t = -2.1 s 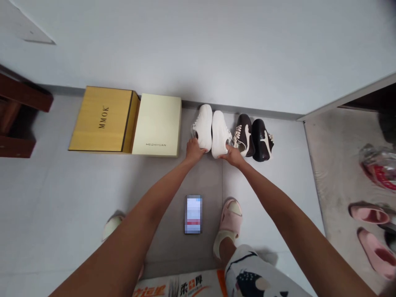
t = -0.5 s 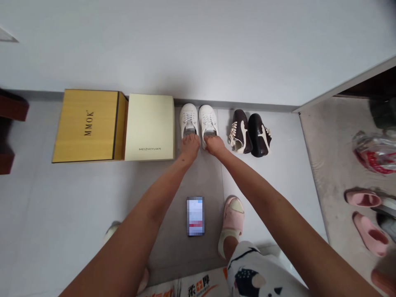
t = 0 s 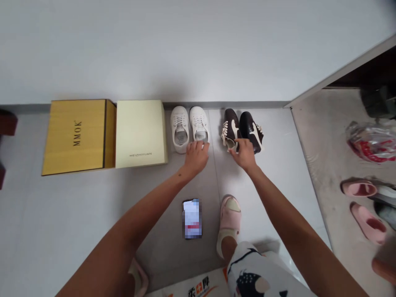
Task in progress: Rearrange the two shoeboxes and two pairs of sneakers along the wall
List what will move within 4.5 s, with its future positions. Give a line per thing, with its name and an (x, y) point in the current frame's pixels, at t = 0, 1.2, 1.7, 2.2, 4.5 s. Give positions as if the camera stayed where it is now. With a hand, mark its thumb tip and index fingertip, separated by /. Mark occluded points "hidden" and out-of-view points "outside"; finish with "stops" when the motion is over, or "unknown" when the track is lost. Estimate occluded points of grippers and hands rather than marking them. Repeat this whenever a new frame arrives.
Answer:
dark sneaker with cream laces: (231, 130) (226, 127) (223, 126) (223, 126) (192, 133)
dark sneaker with cream laces: (251, 131) (244, 126) (242, 124) (241, 124) (220, 130)
left hand: (207, 156)/(208, 148) (231, 147)/(231, 144) (228, 144)/(229, 142) (231, 141)/(230, 140) unknown
right hand: (231, 149)/(235, 142) (246, 147)/(243, 143) (244, 143)/(239, 140) (239, 140)/(238, 138) (102, 163)/(102, 167)

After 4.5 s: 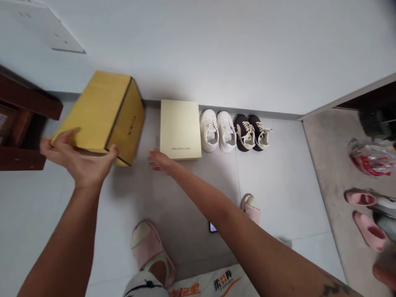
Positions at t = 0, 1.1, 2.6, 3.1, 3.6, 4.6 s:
gold MMOK shoebox: hidden (132, 130) (143, 128) (151, 132) stops
cream shoebox: (181, 130) (181, 130) hidden hidden hidden (197, 130)
white sneaker: (209, 130) (209, 130) (209, 130) (209, 130) (209, 130) (232, 130)
white sneaker: (226, 131) (226, 131) (226, 131) (226, 131) (226, 131) (248, 131)
right hand: (149, 151)/(146, 155) (197, 147)/(202, 144) unknown

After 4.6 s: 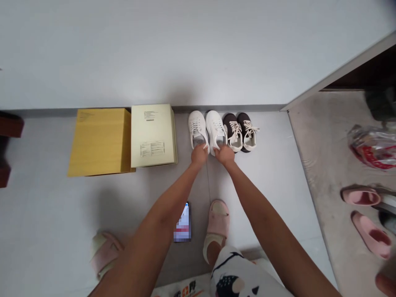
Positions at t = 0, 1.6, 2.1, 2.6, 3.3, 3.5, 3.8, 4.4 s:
right hand: (214, 149)/(216, 149) (257, 141)/(256, 144) (259, 144)/(261, 143) (231, 156)/(233, 146) (115, 180)/(129, 168) (121, 171)/(131, 165) (117, 162)/(124, 163) (112, 157)/(128, 158)

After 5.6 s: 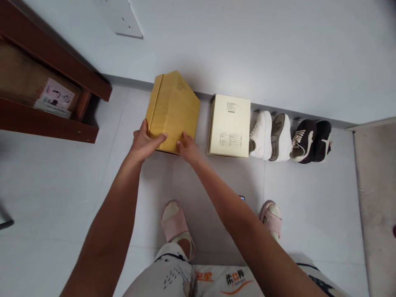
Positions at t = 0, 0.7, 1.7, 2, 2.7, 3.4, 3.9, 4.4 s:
cream shoebox: (230, 125) (230, 125) (230, 125) (230, 125) (230, 125) (229, 124) (230, 121) (227, 117)
right hand: (177, 141)/(184, 133) (183, 137)/(185, 130) (187, 140)/(191, 135) (187, 142)/(187, 136) (208, 137)/(208, 132) (241, 138)/(238, 138) (246, 138)/(244, 133) (239, 136)/(238, 130)

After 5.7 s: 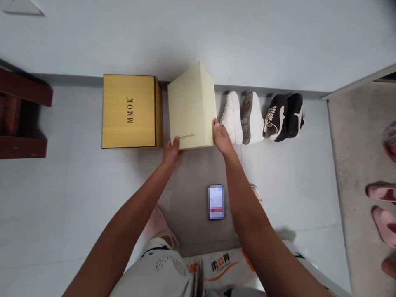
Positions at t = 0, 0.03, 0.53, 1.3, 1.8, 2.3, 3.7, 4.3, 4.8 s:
white sneaker: (231, 118) (231, 118) (231, 118) (231, 118) (231, 118) (235, 118) (225, 112) stops
white sneaker: (252, 118) (252, 118) (252, 118) (252, 118) (252, 118) (253, 119) (243, 112) stops
left hand: (178, 135)/(179, 139) (177, 135)/(178, 139) (179, 133)/(174, 131) (206, 132)/(200, 111) (229, 153)/(221, 140) (233, 143)/(227, 140) (231, 134)/(230, 132) (240, 138)/(239, 131) (270, 144)/(267, 136)
right hand: (215, 123)/(213, 118) (214, 122)/(212, 119) (206, 129)/(204, 127) (253, 111)/(253, 104) (258, 141)/(260, 135) (247, 143)/(251, 138) (240, 135)/(238, 132) (255, 132)/(256, 127) (284, 133)/(287, 134)

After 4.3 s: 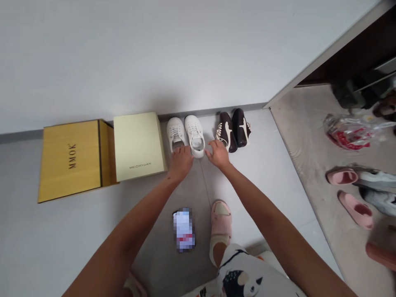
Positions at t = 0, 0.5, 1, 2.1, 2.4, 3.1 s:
dark sneaker with cream laces: (226, 132) (226, 131) (224, 131) (213, 129) (212, 129) (214, 133)
dark sneaker with cream laces: (241, 127) (241, 126) (240, 128) (228, 127) (227, 127) (228, 130)
left hand: (192, 158)/(191, 152) (227, 156)/(224, 150) (228, 152)/(227, 149) (220, 147)/(221, 145) (217, 149)/(220, 146) (175, 194)/(178, 195)
right hand: (207, 150)/(208, 145) (238, 143)/(242, 143) (237, 146)/(239, 141) (229, 147)/(228, 143) (229, 146)/(227, 143) (225, 160)/(226, 153)

